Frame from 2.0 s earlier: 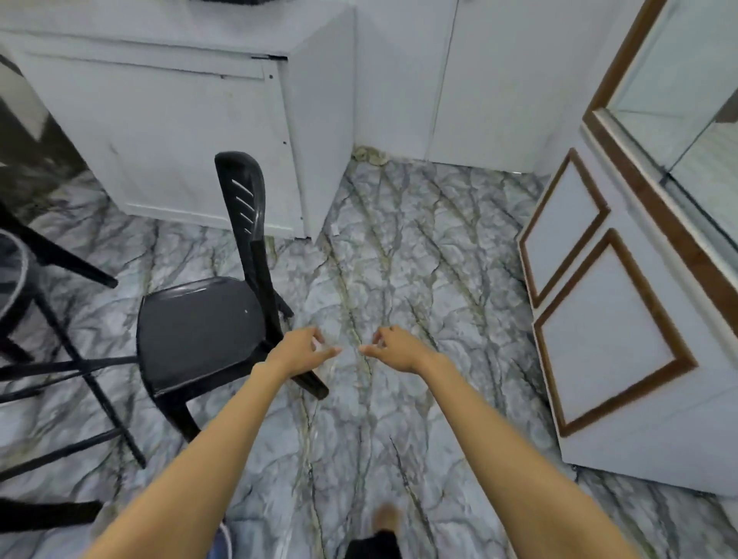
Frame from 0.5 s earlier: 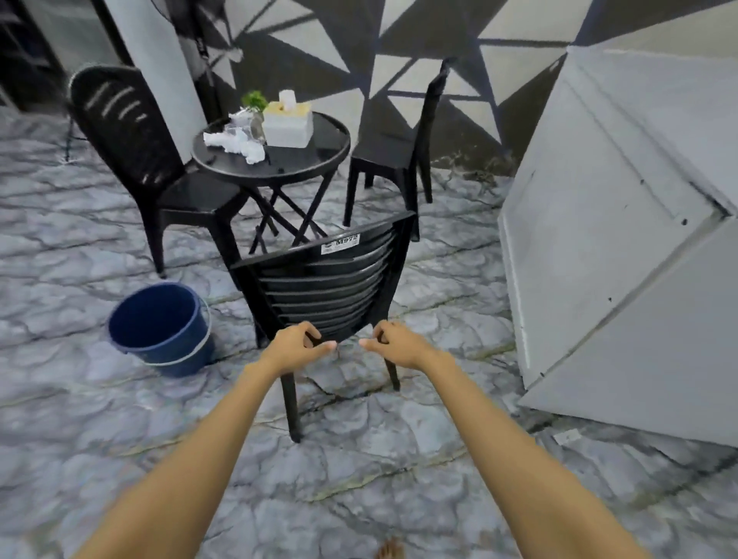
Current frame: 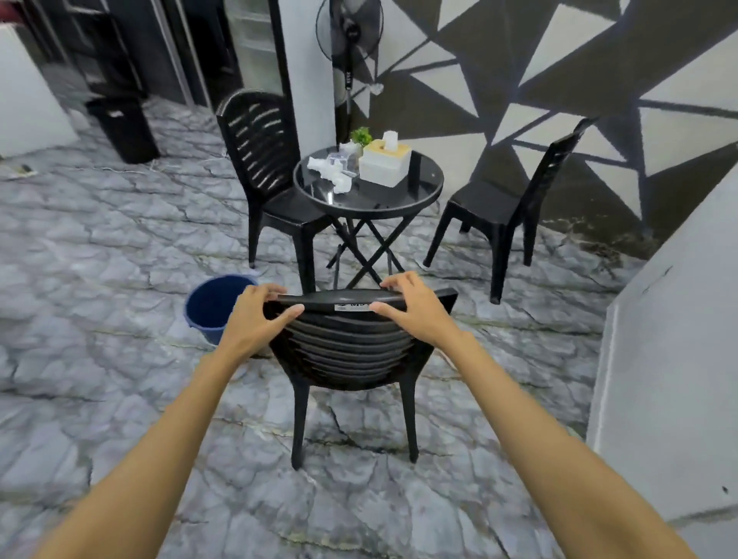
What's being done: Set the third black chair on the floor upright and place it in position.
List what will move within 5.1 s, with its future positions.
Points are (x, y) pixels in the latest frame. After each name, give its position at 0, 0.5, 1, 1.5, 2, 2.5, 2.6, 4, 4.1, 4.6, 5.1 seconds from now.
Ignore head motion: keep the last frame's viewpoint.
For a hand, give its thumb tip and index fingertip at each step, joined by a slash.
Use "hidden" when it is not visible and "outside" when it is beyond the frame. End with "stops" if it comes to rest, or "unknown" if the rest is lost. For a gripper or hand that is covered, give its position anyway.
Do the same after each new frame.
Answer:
black plastic chair: (355, 352) (353, 352) (356, 351) (370, 338) (374, 325) (376, 322) (379, 320) (350, 309) stops
left hand: (305, 306)/(290, 293) (321, 297)/(309, 292) (302, 292)/(286, 286) (335, 274)/(317, 273) (320, 252)/(317, 245) (323, 255)/(320, 248) (327, 256)/(324, 248) (589, 278)/(569, 273) (597, 273)/(576, 270) (599, 221)/(579, 220) (595, 180)/(578, 183)
right hand: (372, 302)/(382, 286) (409, 295)/(407, 298) (425, 294)/(430, 292) (453, 260)/(453, 261) (444, 254)/(451, 255) (447, 248)/(452, 250) (449, 242)/(455, 249) (609, 290)/(618, 296) (615, 283)/(623, 291) (612, 229)/(617, 239) (608, 190)/(611, 200)

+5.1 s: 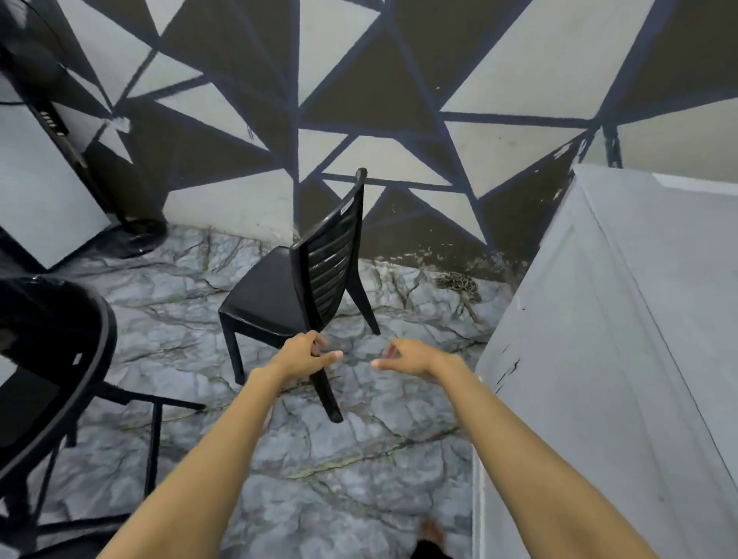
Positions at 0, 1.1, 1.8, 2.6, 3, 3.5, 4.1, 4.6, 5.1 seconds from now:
black plastic chair: (311, 286) (314, 281) (316, 280) (299, 293) (296, 286) (277, 266) (251, 238) (255, 236) (257, 232)
left hand: (341, 351)/(324, 345) (308, 235)/(304, 236) (317, 229)/(305, 235) (320, 258)/(313, 255) (311, 255)/(303, 251) (288, 240)/(278, 242) (263, 202)/(254, 216) (260, 227)/(250, 225) (255, 233)/(243, 232)
right hand: (370, 362)/(389, 361) (371, 167)/(366, 162) (356, 175)/(347, 173) (312, 171)/(288, 184) (303, 170)/(279, 187) (269, 156)/(249, 178) (222, 139)/(189, 167) (232, 153)/(211, 171) (232, 158)/(208, 178)

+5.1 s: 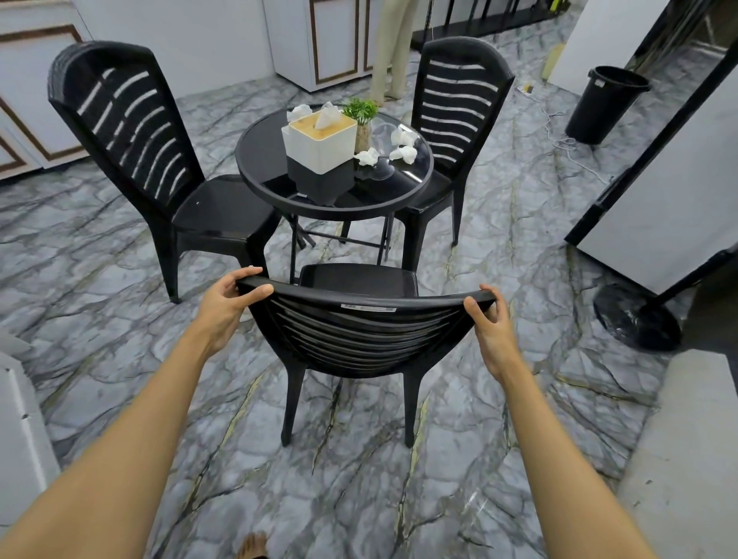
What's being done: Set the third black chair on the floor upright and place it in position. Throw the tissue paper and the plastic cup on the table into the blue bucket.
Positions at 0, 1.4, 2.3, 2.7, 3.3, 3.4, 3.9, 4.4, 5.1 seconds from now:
black plastic chair: (355, 334) (303, 132) stops
left hand: (270, 288)/(266, 269) (143, 237)/(141, 231) outside outside (31, 63)/(36, 70) (52, 58)/(56, 65) (142, 41)/(150, 49) (204, 38)/(214, 46) (268, 58)/(281, 66)
right hand: (465, 298)/(473, 283) (218, 216)/(248, 207) outside/(7, 144) outside (48, 66)/(78, 78) (69, 58)/(96, 72) (152, 42)/(172, 56) (208, 43)/(219, 61) (265, 75)/(272, 92)

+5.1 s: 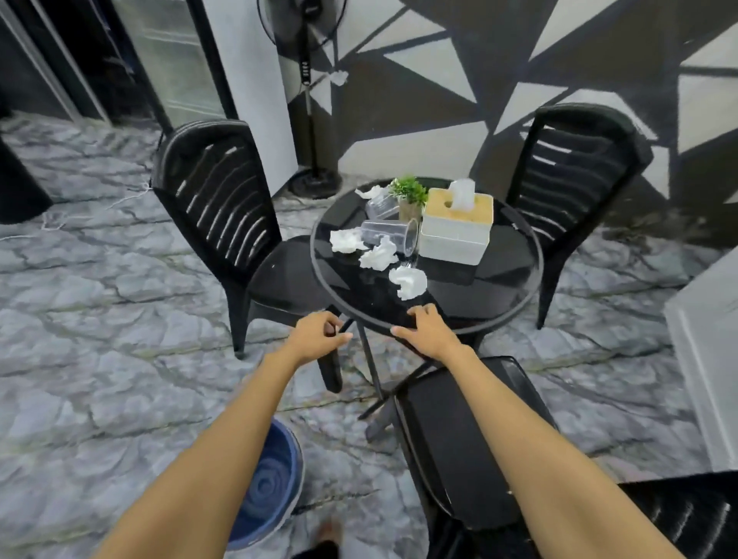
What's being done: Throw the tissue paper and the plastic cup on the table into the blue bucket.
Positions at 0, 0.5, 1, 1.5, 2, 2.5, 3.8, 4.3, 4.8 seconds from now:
crumpled white tissue: (408, 280) (399, 281) (413, 289) (312, 330) (252, 453) (269, 482) stops
crumpled white tissue: (379, 255) (384, 254) (383, 272) (275, 335) (221, 473) (270, 523) stops
crumpled white tissue: (347, 240) (347, 240) (347, 240) (347, 240) hidden hidden (352, 235) (333, 246) (216, 351)
clear plastic cup: (390, 235) (390, 235) (390, 235) (390, 235) hidden hidden (382, 237) (371, 242) (260, 339)
left hand: (351, 334)/(339, 327) (367, 259)/(379, 243) (378, 271)/(378, 262) (276, 339)/(269, 337) (223, 475)/(216, 474) (223, 455)/(212, 450) (361, 239)/(350, 228) (334, 241)/(332, 239) (214, 349)/(212, 350)
right hand: (391, 327)/(409, 311) (397, 290)/(400, 264) (417, 283)/(416, 272) (305, 334)/(309, 322) (246, 461)/(250, 448) (237, 449)/(244, 435) (373, 238)/(386, 219) (362, 240)/(375, 226) (249, 341)/(274, 318)

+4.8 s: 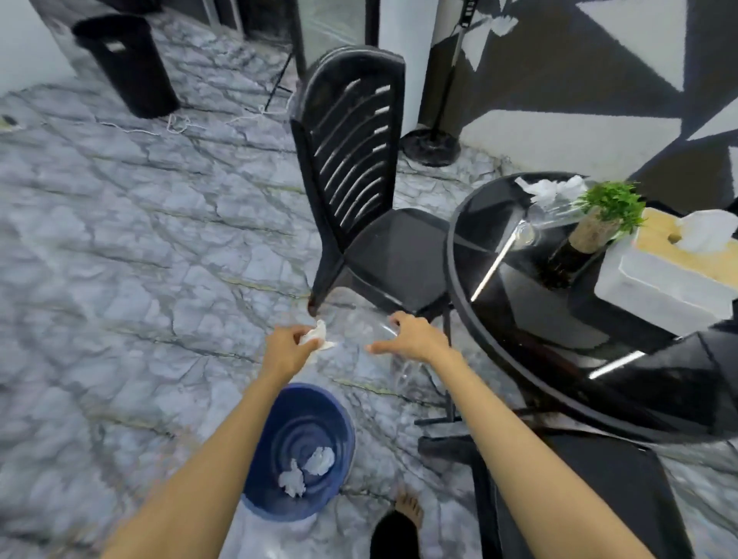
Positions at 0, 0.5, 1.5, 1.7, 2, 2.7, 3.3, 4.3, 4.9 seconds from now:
crumpled white tissue: (316, 337) (273, 454) hidden hidden hidden hidden hidden (280, 472) (280, 472)
clear plastic cup: (369, 340) (315, 453) hidden hidden hidden hidden hidden (305, 455) (305, 455)
crumpled white tissue: (540, 189) (540, 189) (540, 189) (540, 189) (540, 189) (542, 190) (512, 201) (332, 374) (284, 452)
clear plastic cup: (556, 209) (556, 209) (556, 209) (556, 209) (556, 209) (562, 214) (548, 212) (380, 354) (310, 428)
left hand: (319, 340)/(315, 337) (274, 448)/(268, 442) (449, 270)/(438, 258) (505, 228)/(491, 219) (530, 194)/(516, 188) (561, 188)/(542, 174) (519, 188)/(516, 182) (337, 372)/(327, 367) (284, 448)/(276, 445)
right hand: (363, 347)/(391, 319) (287, 449)/(317, 425) (481, 267)/(486, 292) (553, 223)/(544, 251) (562, 208)/(566, 235) (555, 194)/(565, 235) (543, 193)/(549, 221) (370, 379)/(395, 372) (298, 456)/(324, 442)

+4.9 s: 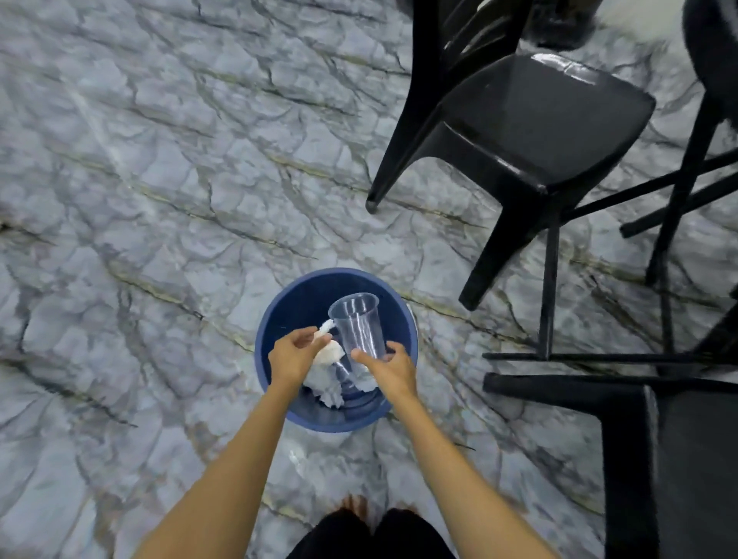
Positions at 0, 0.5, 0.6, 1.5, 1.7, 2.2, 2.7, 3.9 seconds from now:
crumpled white tissue: (326, 348) (319, 372) stops
clear plastic cup: (360, 328) (356, 350) stops
left hand: (330, 334)/(319, 331) (406, 209)/(384, 198) (485, 109)/(450, 105) outside outside outside outside outside
right hand: (349, 349)/(383, 342) (433, 230)/(461, 253) (504, 147)/(526, 187) unknown

